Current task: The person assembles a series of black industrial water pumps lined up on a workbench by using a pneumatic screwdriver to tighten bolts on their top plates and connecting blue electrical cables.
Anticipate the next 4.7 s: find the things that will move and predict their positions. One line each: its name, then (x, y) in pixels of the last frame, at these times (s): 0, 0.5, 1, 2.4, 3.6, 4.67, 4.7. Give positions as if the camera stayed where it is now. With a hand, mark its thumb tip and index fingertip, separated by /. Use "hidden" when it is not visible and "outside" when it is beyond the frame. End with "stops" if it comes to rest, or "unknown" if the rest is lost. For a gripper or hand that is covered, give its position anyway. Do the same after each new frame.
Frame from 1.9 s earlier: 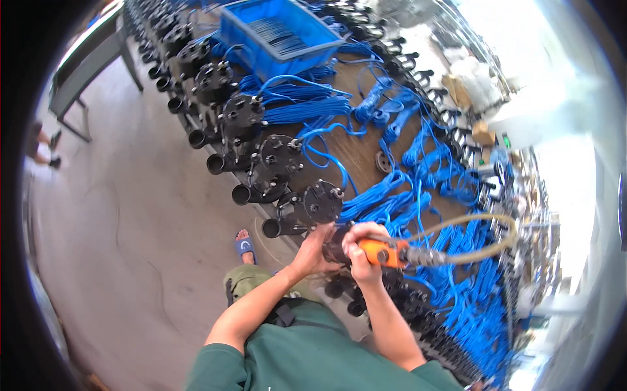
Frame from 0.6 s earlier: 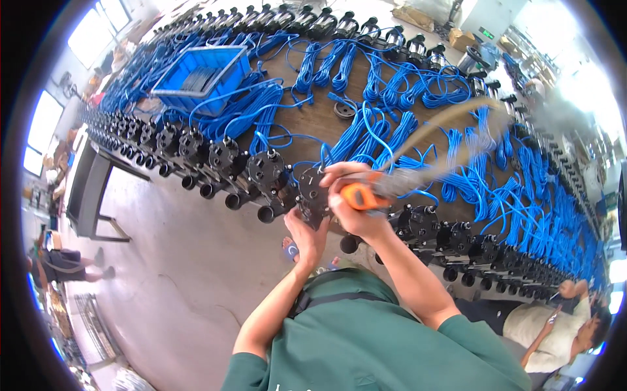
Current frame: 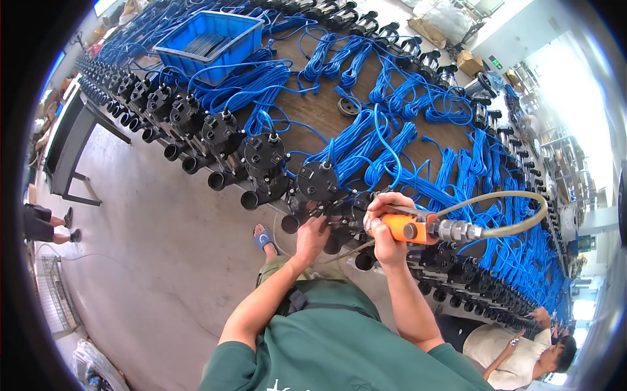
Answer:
orange pneumatic screwdriver: (407, 229) (383, 214) (500, 277) (429, 210) (388, 194) (443, 251) (442, 251)
left hand: (328, 225)/(327, 220) (329, 228)/(329, 224) (358, 150)/(355, 148) (352, 215)/(355, 214) (335, 205)/(337, 206) (354, 239)/(356, 240) (354, 239)/(356, 240)
right hand: (375, 218)/(381, 197) (353, 211)/(359, 192) (475, 249)/(499, 236) (408, 198)/(421, 192) (370, 177)/(378, 168) (419, 247)/(429, 223) (419, 245)/(428, 221)

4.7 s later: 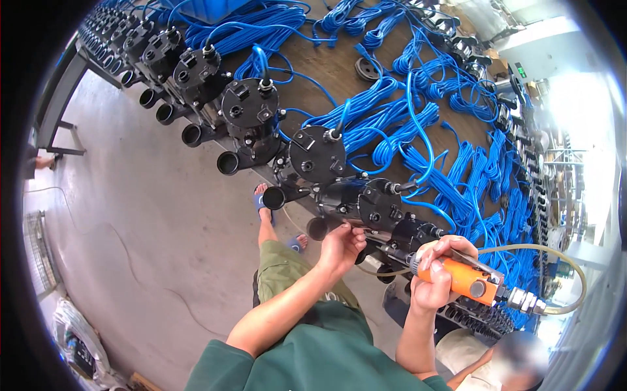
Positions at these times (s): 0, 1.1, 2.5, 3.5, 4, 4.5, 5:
orange pneumatic screwdriver: (464, 280) (445, 263) (419, 162) (397, 211) (439, 179) (465, 242) (449, 259)
left hand: (348, 225)/(351, 226) (345, 228)/(351, 230) (358, 228)/(344, 176) (362, 221)/(350, 173) (338, 211)/(317, 189) (350, 231)/(348, 223) (354, 228)/(355, 222)
right hand: (437, 265)/(456, 237) (412, 243)/(425, 231) (385, 150)/(396, 130) (362, 202)/(374, 165) (422, 172)/(430, 161) (450, 229)/(475, 209) (429, 250)/(440, 237)

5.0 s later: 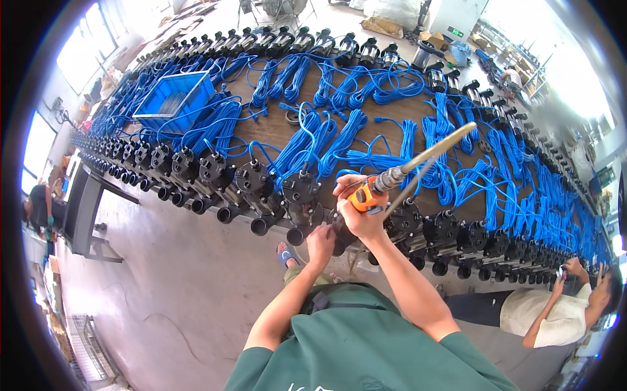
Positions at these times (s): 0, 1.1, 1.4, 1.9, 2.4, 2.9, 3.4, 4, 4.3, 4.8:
orange pneumatic screwdriver: (365, 197) (485, 210) (450, 215) (414, 188) (410, 184) (403, 186) (397, 155) (362, 170) (366, 170) (447, 211)
left hand: (332, 231)/(332, 226) (324, 178)/(320, 177) (351, 210)/(356, 212) (354, 219)/(356, 221) (356, 219)/(357, 220) (357, 217)/(360, 218) (334, 220)/(332, 216) (336, 219)/(334, 217) (342, 197)/(342, 196) (341, 236)/(350, 239)
right hand: (341, 198)/(340, 184) (455, 204)/(482, 186) (425, 210)/(447, 202) (398, 183)/(414, 179) (395, 180)/(412, 177) (387, 181)/(401, 176) (374, 161)/(397, 157) (347, 168)/(354, 159) (350, 168)/(356, 152) (419, 213)/(431, 185)

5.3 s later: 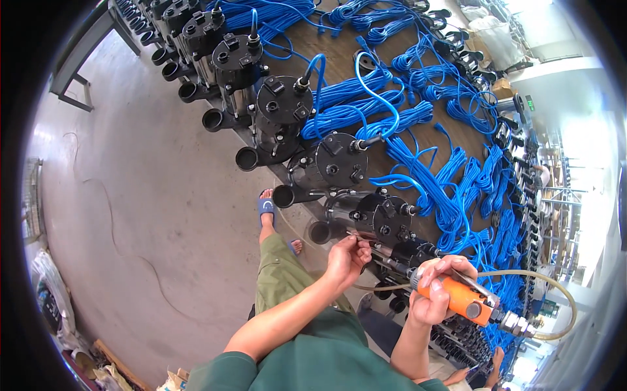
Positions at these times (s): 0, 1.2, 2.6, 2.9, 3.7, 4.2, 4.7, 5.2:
orange pneumatic screwdriver: (460, 299) (457, 215) (420, 223) (445, 247) (463, 274) (455, 198) (444, 187) (533, 298)
left hand: (353, 237)/(358, 238) (353, 234)/(337, 185) (355, 236)/(344, 191) (355, 234)/(343, 190) (356, 240)/(347, 189) (353, 251)/(364, 198) (351, 245)/(359, 193) (347, 235)/(343, 189)
right hand: (437, 282)/(458, 258) (437, 204)/(447, 195) (382, 208)/(395, 187) (408, 230)/(429, 193) (428, 260)/(449, 235) (421, 183)/(435, 167) (409, 175)/(419, 156) (499, 253)/(522, 237)

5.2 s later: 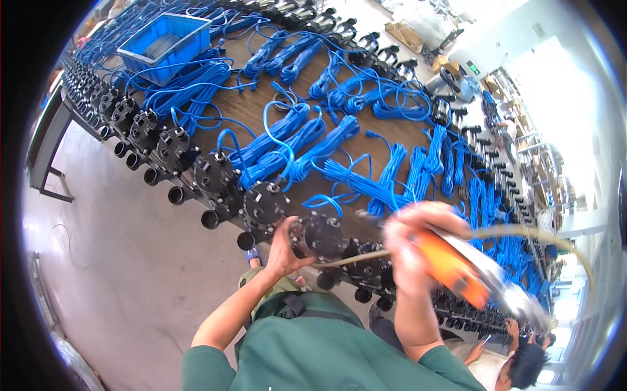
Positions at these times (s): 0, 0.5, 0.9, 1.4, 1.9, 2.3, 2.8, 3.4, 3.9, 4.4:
orange pneumatic screwdriver: (451, 267) (472, 307) (405, 271) (378, 265) (503, 315) (470, 292) (427, 269) (451, 266) (403, 259) (477, 317)
left hand: (311, 257)/(294, 220) (319, 261)/(318, 257) (324, 264)/(324, 260) (322, 264)/(322, 259) (348, 202)/(341, 199) (346, 249)/(352, 256) (341, 252)/(344, 255) (326, 246)/(331, 247) (326, 247)/(327, 246) (365, 261)/(366, 263)
right hand: (398, 237)/(409, 217) (441, 294)/(452, 276) (376, 269)/(381, 256) (356, 266)/(356, 253) (483, 305)/(505, 299) (451, 287)/(468, 281) (411, 253)/(421, 249) (420, 256)/(438, 246) (381, 239)/(391, 230) (450, 301)/(474, 291)

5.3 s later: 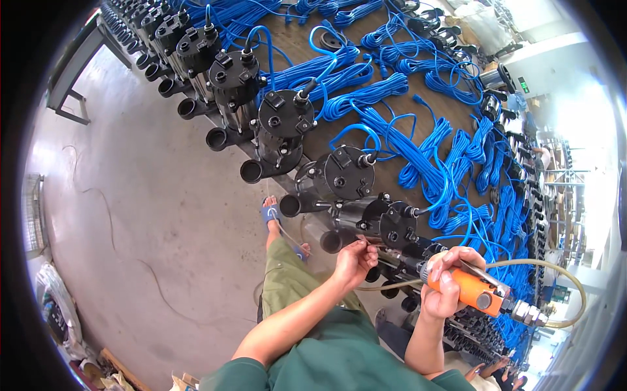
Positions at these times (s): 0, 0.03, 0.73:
orange pneumatic screwdriver: (470, 290) (471, 290) (449, 273)
left hand: (361, 242)/(365, 243) (362, 242)/(366, 243) (356, 248)/(349, 239)
right hand: (446, 277)/(466, 249) (446, 277)/(465, 248) (423, 259)/(435, 237)

